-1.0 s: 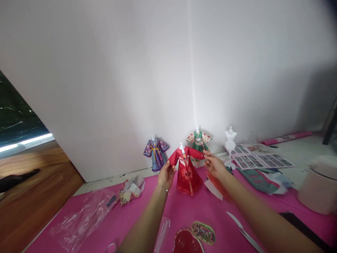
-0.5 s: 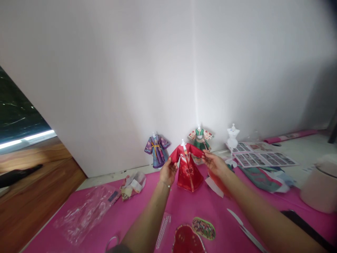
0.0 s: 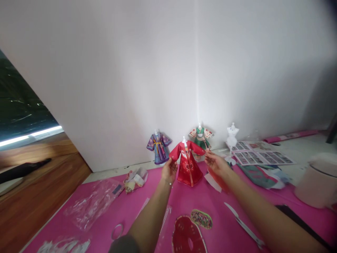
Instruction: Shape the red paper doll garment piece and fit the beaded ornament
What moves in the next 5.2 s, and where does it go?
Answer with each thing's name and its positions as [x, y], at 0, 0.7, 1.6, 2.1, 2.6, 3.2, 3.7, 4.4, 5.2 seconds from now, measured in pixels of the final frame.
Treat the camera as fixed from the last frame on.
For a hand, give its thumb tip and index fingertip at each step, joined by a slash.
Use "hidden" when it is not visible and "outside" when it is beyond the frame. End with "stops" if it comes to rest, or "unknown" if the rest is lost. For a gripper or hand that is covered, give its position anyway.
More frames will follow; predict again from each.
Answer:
red scalloped paper garment piece: [188, 235] [188, 235] [188, 235] [188, 235] [188, 235] [190, 235] [190, 236] [188, 220] [213, 238]
left hand: [169, 156]/[171, 156] [183, 218]/[180, 219] outside outside [165, 252]/outside [181, 242]/[179, 249] [179, 227]/[178, 225] [179, 231]/[189, 220] [189, 239]/[181, 229]
right hand: [209, 148]/[207, 148] [205, 213]/[203, 210] outside/[205, 245] [199, 234]/[200, 226] [202, 237]/[203, 229] [202, 238]/[203, 233] unknown

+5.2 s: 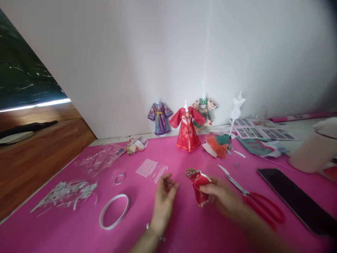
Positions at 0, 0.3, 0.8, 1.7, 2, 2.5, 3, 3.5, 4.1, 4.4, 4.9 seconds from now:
red scalloped paper garment piece: [201, 188] [192, 215] [193, 212] [194, 217] [194, 217] [194, 217] [193, 218] [197, 218] [197, 214] [196, 217] [193, 210]
left hand: [180, 184]/[173, 178] [186, 188]/[188, 181] [190, 196]/[187, 199] [195, 203]/[193, 205] [195, 204]/[193, 207] [196, 204]/[194, 207] [198, 206]/[195, 209] [205, 211]/[198, 216] [203, 211]/[197, 214] [202, 215]/[199, 217] [202, 215]/[200, 217]
right hand: [198, 187]/[196, 189] [196, 207]/[193, 210] [197, 205]/[199, 206] [199, 201]/[199, 203] [198, 202]/[199, 204] [198, 202]/[200, 204] [198, 205]/[201, 207] [202, 212]/[203, 211] [203, 213]/[205, 211] [203, 212]/[206, 213] [203, 214]/[206, 214]

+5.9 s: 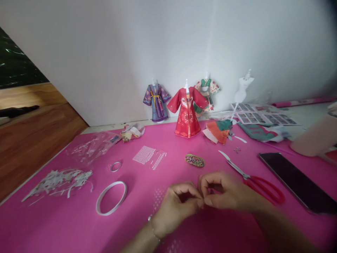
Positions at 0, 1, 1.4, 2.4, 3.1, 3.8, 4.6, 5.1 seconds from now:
left hand: [204, 204]/[202, 208] [205, 204]/[202, 207] [200, 192]/[196, 197] [193, 184]/[191, 188] [193, 185]/[192, 189] [193, 186]/[194, 190] [195, 187]/[194, 190] [195, 184]/[191, 187]
right hand: [205, 202]/[208, 202] [206, 203]/[208, 203] [201, 191]/[199, 188] [199, 183]/[198, 189] [200, 183]/[200, 191] [201, 183]/[200, 190] [202, 184]/[201, 191] [204, 183]/[202, 188]

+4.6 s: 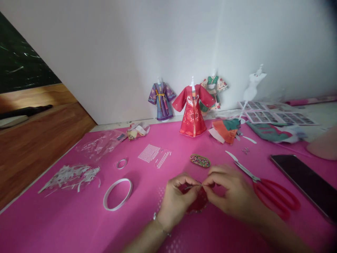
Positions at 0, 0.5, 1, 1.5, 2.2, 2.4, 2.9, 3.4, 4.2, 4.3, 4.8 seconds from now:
red scalloped paper garment piece: [199, 200] [198, 199] [198, 198] [200, 196] [198, 189] [200, 189] [237, 225] [193, 238] [213, 215] [215, 226] [211, 206]
small white tape backing strip: hidden [202, 182] [203, 181] [203, 159] [205, 151] [206, 149] [242, 158] [207, 188] [227, 178] [227, 178] [228, 176]
left hand: [200, 187]/[200, 190] [201, 185]/[196, 187] [198, 181]/[192, 184] [196, 179]/[191, 182] [198, 179]/[188, 181] [200, 181]/[190, 180] [218, 224]/[223, 210] [179, 224]/[174, 211] [201, 234]/[200, 245] [197, 240]/[201, 250] [193, 219]/[191, 224]
right hand: [208, 185]/[207, 192] [210, 184]/[208, 189] [209, 182]/[209, 188] [210, 175]/[204, 165] [208, 174]/[204, 154] [213, 176]/[206, 154] [259, 212]/[235, 168] [211, 221]/[206, 193] [233, 206]/[227, 183] [232, 207]/[226, 183] [232, 200]/[230, 179]

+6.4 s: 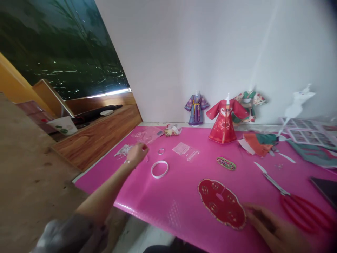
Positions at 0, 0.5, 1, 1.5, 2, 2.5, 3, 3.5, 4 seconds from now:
red scalloped paper garment piece: [222, 203] [222, 203] [222, 203] [218, 198] [215, 193] [213, 189] [214, 188] [221, 184] [221, 184]
oval beaded ornament: [226, 164] [226, 164] [226, 164] [226, 164] [226, 164] [226, 164] [226, 164] [226, 164] [217, 164]
red-handled scissors: [290, 199] [290, 199] [290, 199] [290, 194] [287, 194] [286, 194] [284, 193] [282, 193] [278, 193]
left hand: [150, 149]/[150, 150] [144, 146]/[142, 143] [168, 142]/[167, 143] [229, 252]/[234, 220] [214, 234]/[221, 215] [204, 219]/[212, 207] [205, 201]/[213, 190] [217, 165]/[224, 159] [213, 167]/[216, 159]
right hand: [248, 215]/[242, 209] [250, 214]/[245, 209] [250, 214]/[242, 208] [297, 208]/[291, 200] [285, 201]/[286, 199] [287, 203]/[285, 198] [287, 201]/[284, 197] [284, 202]/[283, 198] [282, 202]/[281, 198]

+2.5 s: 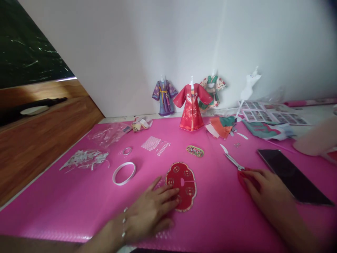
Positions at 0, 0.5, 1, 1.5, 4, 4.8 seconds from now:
oval beaded ornament: [195, 151] [195, 151] [195, 151] [187, 155] [179, 170] [178, 170]
red-handled scissors: [243, 171] [241, 170] [239, 171] [237, 172] hidden [202, 179]
left hand: [173, 222]/[182, 204] [176, 200]/[184, 184] [186, 157]/[193, 150] [183, 160]/[186, 151] [174, 176]/[176, 169] [174, 176]/[176, 168]

